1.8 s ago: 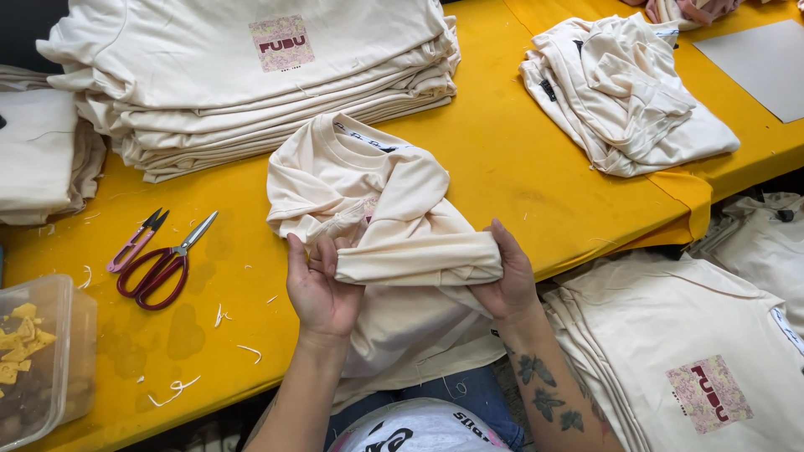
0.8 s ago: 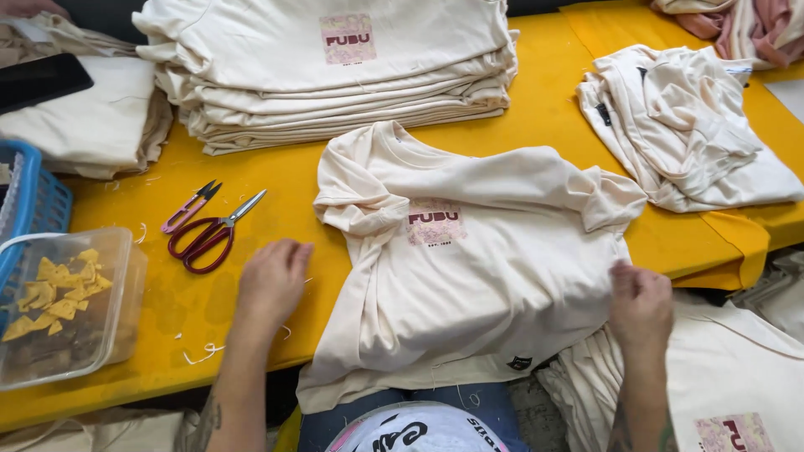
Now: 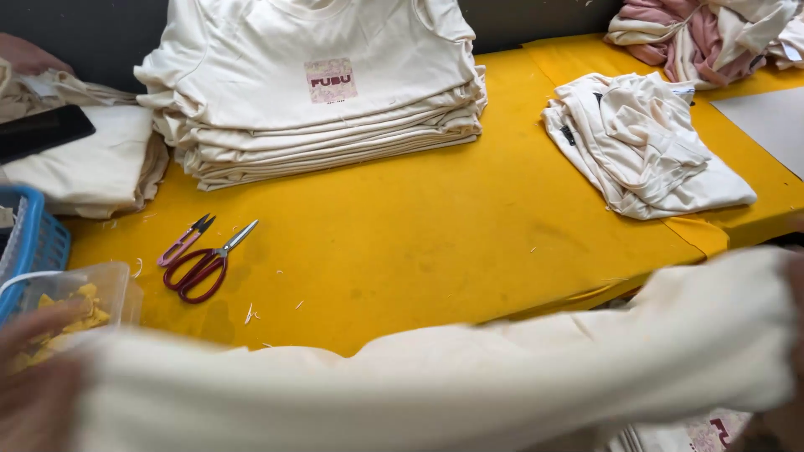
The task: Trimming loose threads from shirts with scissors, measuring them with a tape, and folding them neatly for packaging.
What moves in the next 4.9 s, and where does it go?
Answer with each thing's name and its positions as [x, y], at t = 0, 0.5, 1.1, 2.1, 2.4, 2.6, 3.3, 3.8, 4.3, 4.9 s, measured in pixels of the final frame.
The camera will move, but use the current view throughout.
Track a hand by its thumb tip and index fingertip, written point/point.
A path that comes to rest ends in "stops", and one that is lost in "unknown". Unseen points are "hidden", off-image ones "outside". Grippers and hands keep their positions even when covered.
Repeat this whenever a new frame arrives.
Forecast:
cream FUBU T-shirt: [427, 383] [385, 86] [411, 270] [418, 260] [414, 264] [411, 261] [402, 266] [402, 266] [407, 266] [408, 262]
left hand: [88, 349]/[75, 310] outside/[6, 52] [316, 243]/[319, 232] [344, 173]/[345, 192] [346, 178]/[346, 187] [342, 187]/[340, 177] [412, 276]/[412, 270] [409, 281]/[411, 281] [414, 287]/[415, 281] [190, 226]/[178, 223]
right hand: [747, 293]/[768, 280] [741, 112]/[728, 111] [499, 204]/[508, 191] [483, 164]/[480, 183] [464, 184]/[467, 189] [467, 194]/[464, 199] [426, 272]/[432, 251] [418, 276]/[431, 256] [419, 281]/[434, 256] [419, 291]/[417, 287]

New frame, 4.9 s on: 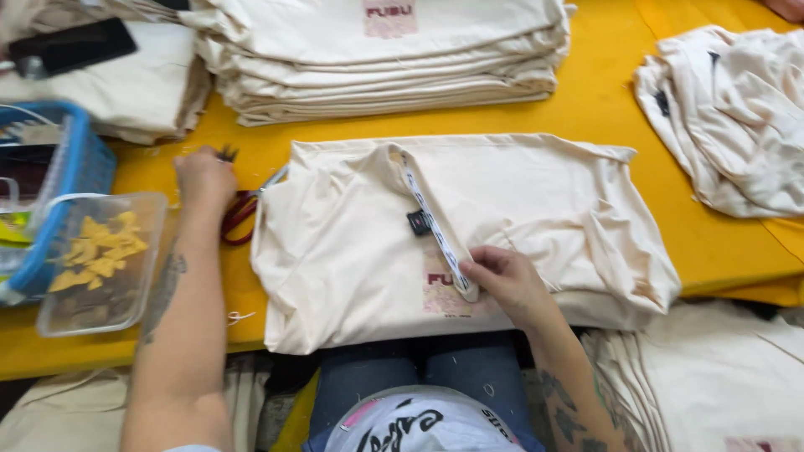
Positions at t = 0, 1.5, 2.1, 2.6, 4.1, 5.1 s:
pink thread snips: [216, 166] [448, 263] [443, 257] [449, 262] [448, 269] [203, 238]
left hand: [229, 163]/[217, 159] [450, 269]/[464, 244] [445, 262]/[460, 241] [457, 270]/[467, 243] [453, 274]/[466, 254] [300, 328]/[275, 329]
right hand: [461, 265]/[458, 260] [478, 253]/[467, 255] [474, 254]/[465, 257] [477, 256]/[468, 256] [476, 256]/[467, 252] [609, 312]/[635, 297]

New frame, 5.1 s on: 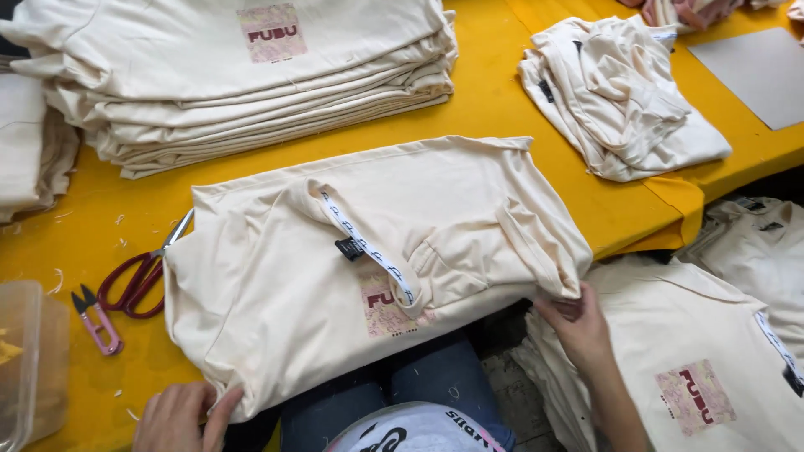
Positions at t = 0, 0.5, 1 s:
cream FUBU T-shirt: [374, 257] [387, 292] outside
left hand: [239, 395]/[209, 403] [186, 410]/[177, 392] unknown
right hand: [540, 301]/[560, 280] [650, 271]/[625, 247] [182, 192]/[171, 180]

